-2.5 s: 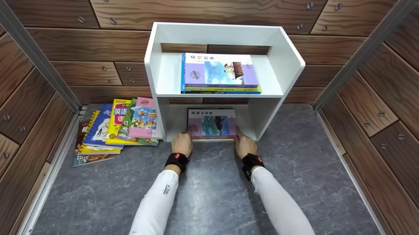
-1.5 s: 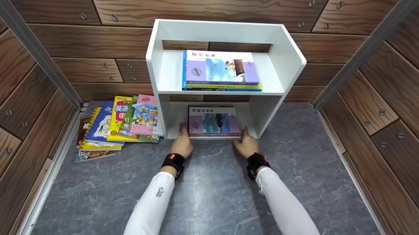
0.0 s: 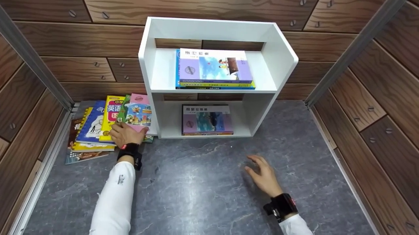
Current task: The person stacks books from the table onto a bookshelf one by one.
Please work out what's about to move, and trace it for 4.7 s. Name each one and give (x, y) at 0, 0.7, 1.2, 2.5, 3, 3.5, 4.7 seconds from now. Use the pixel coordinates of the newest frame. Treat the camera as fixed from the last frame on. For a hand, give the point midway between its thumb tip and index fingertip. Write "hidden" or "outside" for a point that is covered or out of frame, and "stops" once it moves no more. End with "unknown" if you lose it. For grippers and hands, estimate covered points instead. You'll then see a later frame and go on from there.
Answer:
pink illustrated book: (139, 114) (140, 114) (142, 112) (135, 144) (153, 158) (182, 148) (212, 141)
left hand: (141, 128) (141, 129) (143, 124) (136, 165) (152, 177) (179, 168) (208, 162)
right hand: (251, 163) (249, 166) (248, 167) (243, 170) (240, 170) (231, 168) (234, 153)

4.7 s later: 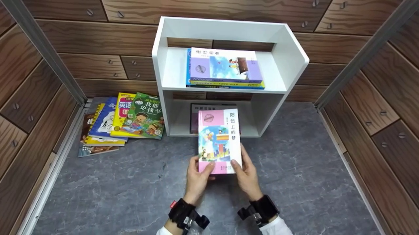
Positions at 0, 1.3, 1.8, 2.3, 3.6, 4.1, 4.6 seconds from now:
pink illustrated book: (219, 140) (222, 162) (223, 154) (218, 145) (228, 116) (230, 89) (226, 69)
left hand: (215, 161) (207, 147) (202, 143) (197, 142) (206, 122) (209, 96) (206, 77)
right hand: (242, 153) (246, 156) (260, 146) (254, 150) (257, 134) (261, 106) (252, 84)

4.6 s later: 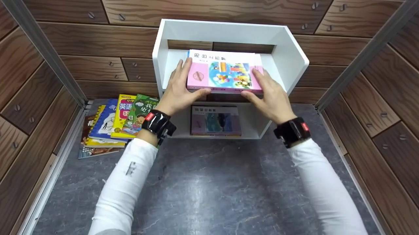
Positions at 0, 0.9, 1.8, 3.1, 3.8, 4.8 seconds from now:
left hand: (207, 79) (204, 72) (200, 72) (200, 73) (196, 91) (139, 131)
right hand: (252, 86) (257, 79) (259, 77) (262, 78) (265, 93) (253, 155)

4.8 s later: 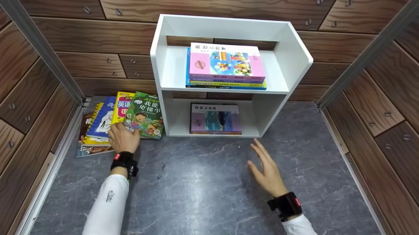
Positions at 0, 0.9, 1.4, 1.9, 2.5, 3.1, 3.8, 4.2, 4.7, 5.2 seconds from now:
green cartoon book: (145, 115) (148, 114) (149, 115) (142, 114) (133, 123) (146, 143) (216, 148) (232, 146) (226, 149) (218, 161)
left hand: (138, 130) (139, 131) (142, 125) (137, 132) (126, 148) (142, 170) (198, 169) (214, 167) (206, 158) (195, 150)
right hand: (254, 155) (253, 170) (252, 173) (252, 174) (252, 176) (249, 177) (239, 170) (244, 169) (248, 167) (250, 168)

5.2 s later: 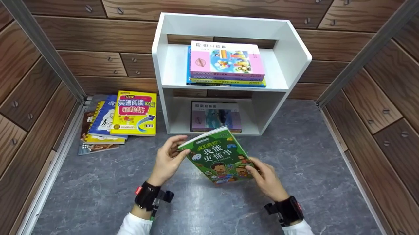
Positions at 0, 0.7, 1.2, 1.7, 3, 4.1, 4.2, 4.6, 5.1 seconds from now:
green cartoon book: (219, 156) (220, 157) (220, 144) (218, 142) (216, 118) (216, 113) stops
left hand: (196, 147) (198, 153) (193, 147) (196, 146) (203, 129) stops
right hand: (250, 165) (256, 156) (254, 154) (251, 151) (242, 131) (247, 125) (248, 125) (246, 127) (245, 128)

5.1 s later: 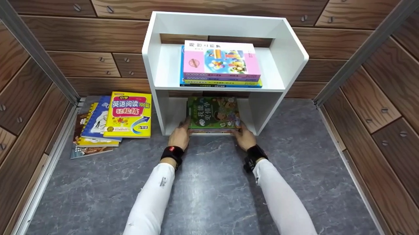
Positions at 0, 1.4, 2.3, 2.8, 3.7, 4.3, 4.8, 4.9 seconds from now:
left hand: (199, 126) (198, 127) (182, 137) (140, 130) (123, 131) (122, 128) stops
right hand: (242, 128) (243, 129) (247, 140) (254, 152) (255, 171) (255, 173) (251, 173) (251, 173)

